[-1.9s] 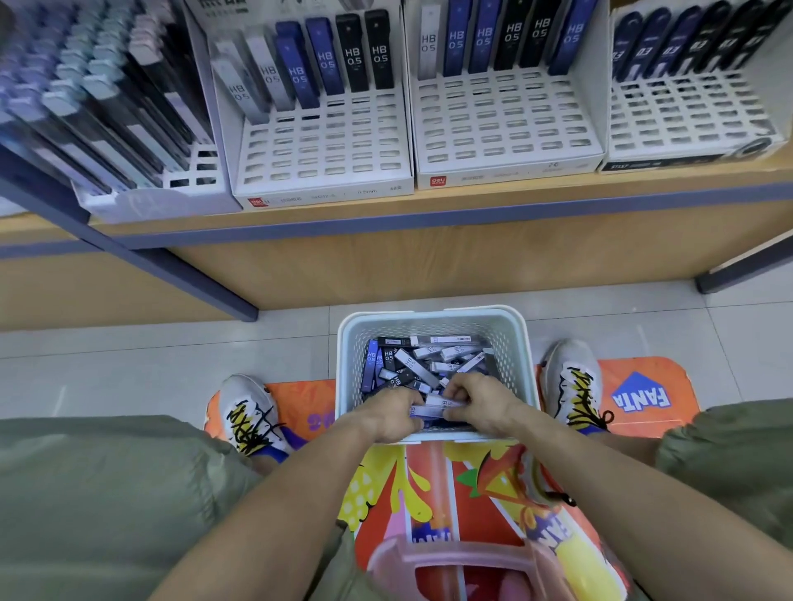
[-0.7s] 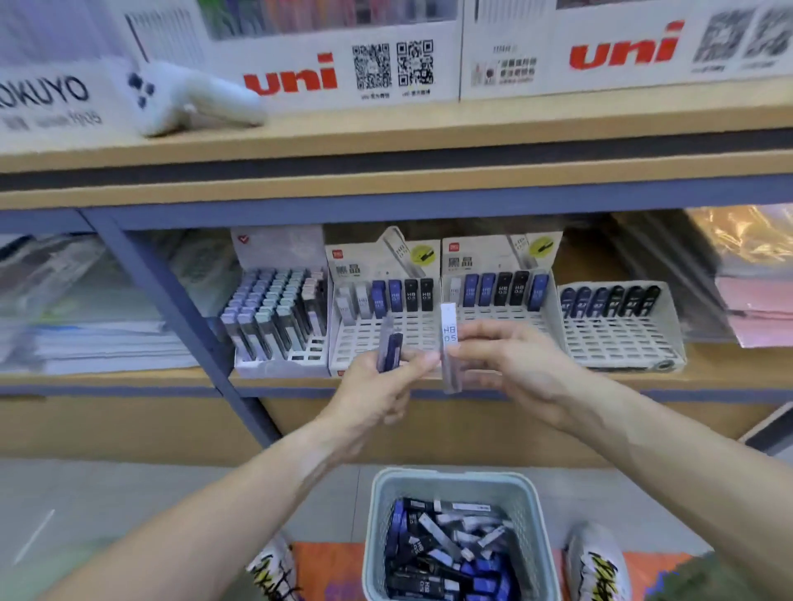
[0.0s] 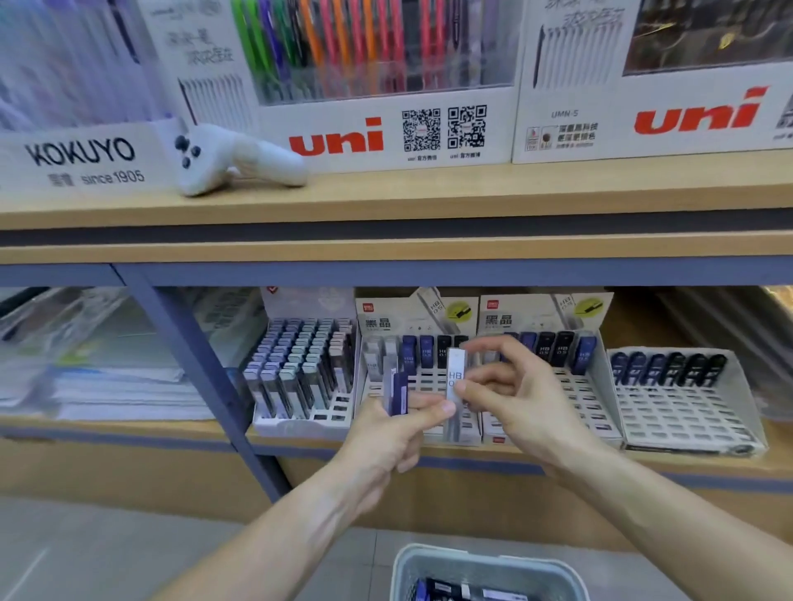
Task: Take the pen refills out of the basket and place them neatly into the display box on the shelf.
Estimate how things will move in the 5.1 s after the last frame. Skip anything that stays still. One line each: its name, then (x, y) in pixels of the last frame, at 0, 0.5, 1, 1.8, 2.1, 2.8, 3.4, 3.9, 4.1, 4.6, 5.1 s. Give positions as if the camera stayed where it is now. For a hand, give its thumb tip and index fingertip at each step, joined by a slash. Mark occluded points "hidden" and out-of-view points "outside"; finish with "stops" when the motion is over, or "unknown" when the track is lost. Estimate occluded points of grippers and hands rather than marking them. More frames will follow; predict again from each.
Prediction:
white HB refill case: (454, 392) (404, 357) (396, 361) stops
white HB refill case: (388, 382) (352, 402) (357, 395) (381, 390) (392, 383) (405, 381) (375, 369) stops
blue HB refill case: (399, 393) (359, 421) (364, 419) (366, 424) (359, 411) (358, 409) (359, 411) (369, 400) (391, 396) (438, 350) (437, 354)
left hand: (456, 409)/(451, 407) (346, 405)/(372, 414) (358, 397)/(367, 394) (366, 389)/(385, 397) (379, 406)/(373, 401) (350, 401)/(363, 401) (356, 403)/(356, 394) (365, 394)/(343, 382) (384, 394)/(360, 379) (406, 403)/(404, 388) (402, 400)/(401, 381)
right hand: (455, 385)/(463, 349) (409, 351)/(413, 334) (398, 358)/(392, 342) (392, 370)/(392, 360) (404, 373)/(404, 361) (402, 372)/(399, 345) (376, 370)/(374, 353) (385, 371)/(395, 368) (396, 403)/(410, 394) (447, 342)/(451, 326) (441, 346)/(434, 331)

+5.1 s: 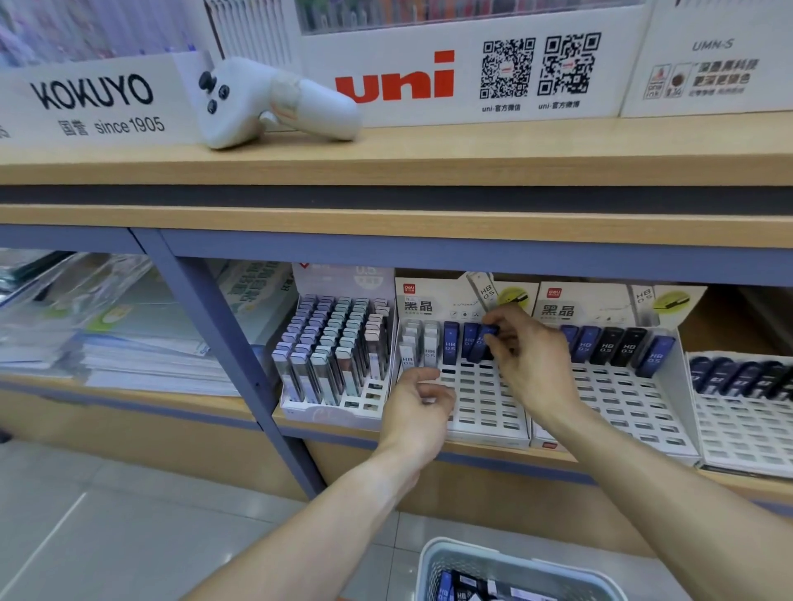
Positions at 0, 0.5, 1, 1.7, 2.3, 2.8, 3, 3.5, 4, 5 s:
left hand: (443, 394)/(443, 373) (465, 383)/(464, 322) (473, 400)/(481, 340) outside outside outside outside outside outside outside
right hand: (490, 337)/(484, 320) (482, 343)/(467, 328) (491, 372)/(484, 340) outside outside outside outside outside outside outside

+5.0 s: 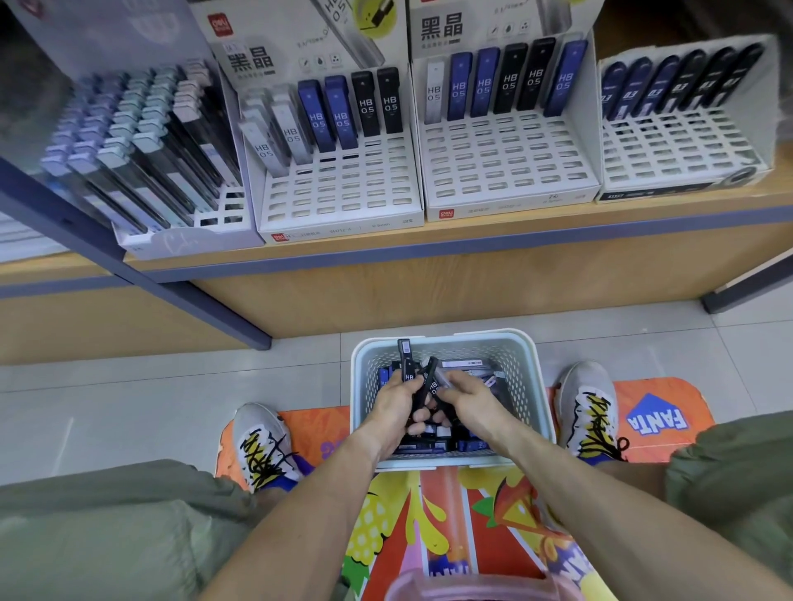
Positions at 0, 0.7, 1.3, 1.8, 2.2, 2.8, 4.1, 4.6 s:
white HB refill case: (444, 378) (422, 266) (329, 112) (340, 164) (330, 186) (299, 117) hidden hidden
black HB refill case: hidden hidden (316, 166) (290, 168) (297, 187) (264, 201) (289, 176) (323, 147)
black HB refill case: hidden hidden hidden hidden hidden hidden (254, 162) (272, 168)
black HB refill case: hidden hidden hidden hidden hidden hidden (239, 184) (256, 184)
left hand: (419, 383)/(423, 382) (437, 282)/(440, 289) (319, 95)/(374, 137) (328, 148)/(328, 179) (321, 160)/(332, 193) (278, 166)/(296, 199) (282, 165)/(308, 177) (301, 176)/(318, 176)
right hand: (445, 394)/(431, 391) (434, 297)/(421, 268) (327, 154)/(332, 71) (337, 191)/(334, 135) (313, 159)/(320, 139) (302, 111)/(298, 54) (304, 140)/(301, 113) (337, 123)/(339, 83)

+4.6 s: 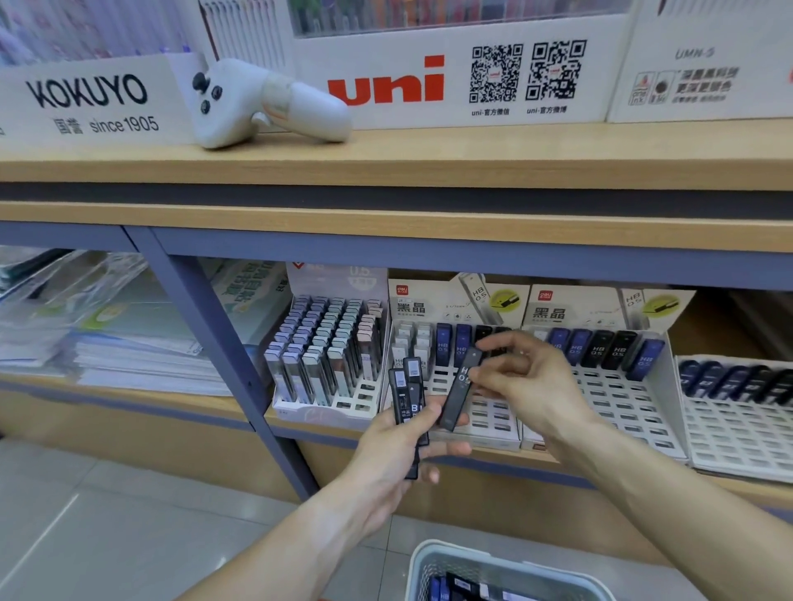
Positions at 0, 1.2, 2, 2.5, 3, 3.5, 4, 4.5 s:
black HB refill case: (460, 389) (482, 345) (488, 342) stops
black HB refill case: (415, 390) (440, 388) (478, 396) (483, 401) (482, 401) (485, 403) (481, 392) (519, 345)
black HB refill case: (400, 399) (403, 395) (427, 401) (443, 403) (441, 404) (436, 402) (443, 398) (437, 388)
black HB refill case: hidden (416, 401) (445, 417) (446, 413) (447, 410) (448, 406) (430, 407) hidden
left hand: (437, 403)/(445, 401) (437, 407)/(434, 407) (467, 405)/(478, 407) (475, 419)/(475, 408) (475, 419)/(475, 415) (469, 415)/(474, 411) (477, 424)/(470, 400) (466, 397)/(467, 395)
right hand: (471, 371)/(478, 347) (496, 341)/(488, 329) (492, 371)/(486, 353) (492, 382)/(494, 356) (492, 384)/(489, 355) (495, 375)/(503, 362) (503, 375)/(486, 361) (533, 333)/(540, 319)

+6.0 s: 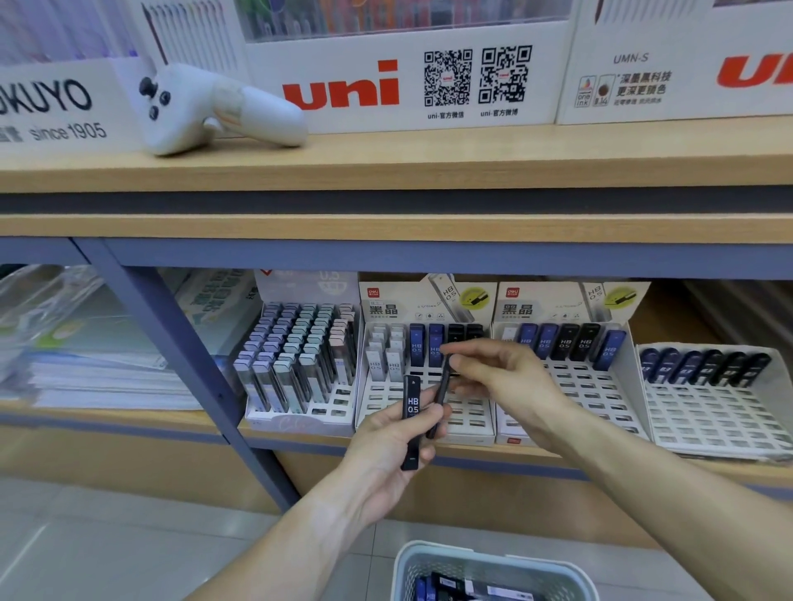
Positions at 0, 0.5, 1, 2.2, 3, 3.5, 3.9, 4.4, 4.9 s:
black HB refill case: (440, 394) (442, 387) (463, 352) (453, 351) stops
black HB refill case: (411, 421) (403, 414) (417, 404) (482, 345) (475, 354) stops
left hand: (444, 416)/(443, 396) (436, 409)/(434, 392) (415, 399)/(427, 394) (457, 395)/(452, 354) (470, 396)/(466, 351) (487, 511)/(495, 490) outside/(469, 581) outside/(491, 573) outside/(506, 591)
right hand: (453, 362)/(442, 351) (453, 372)/(467, 355) (479, 347)/(481, 335) (494, 343)/(493, 329) (489, 359)/(479, 336) (495, 530)/(490, 501) outside outside (516, 594)/outside

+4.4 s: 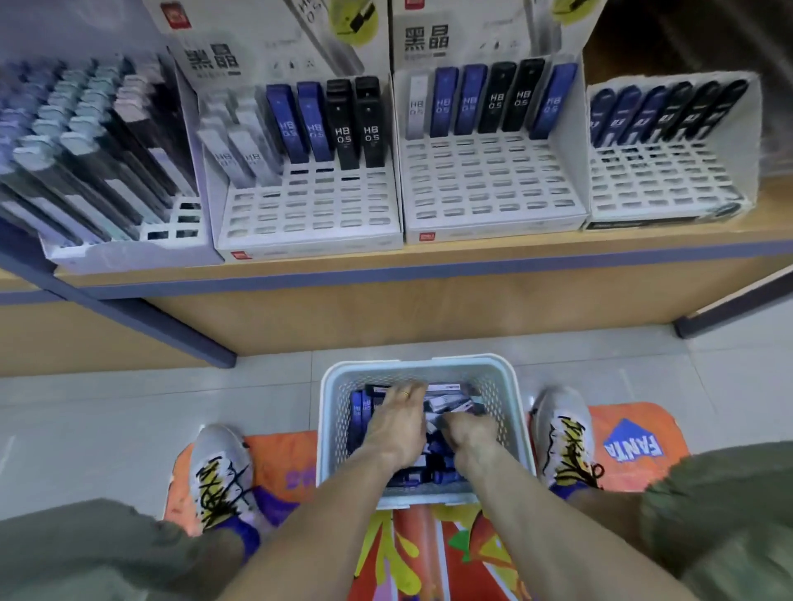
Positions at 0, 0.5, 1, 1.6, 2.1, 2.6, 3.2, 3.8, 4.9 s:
bunch of pastel refill tubes: hidden hidden hidden (422, 465) (405, 436) (411, 427) (359, 345) (124, 99) (76, 217)
pale blue clear refill tube: hidden hidden hidden hidden hidden hidden (416, 377) (249, 170) (137, 160)
left hand: (416, 416)/(420, 376) (426, 426)/(435, 387) (426, 429)/(441, 409) (424, 432)/(433, 428) (409, 423)/(418, 421) (416, 417)/(413, 409) (401, 351)/(390, 348) (244, 137)/(251, 158) (67, 185)/(123, 189)
right hand: (437, 431)/(444, 418) (444, 387)/(436, 404) (445, 395)/(446, 411) (431, 436)/(434, 422) (470, 443)/(457, 422) (470, 431)/(468, 427) (420, 394)/(426, 398) (248, 106)/(260, 42) (139, 110)/(142, 46)

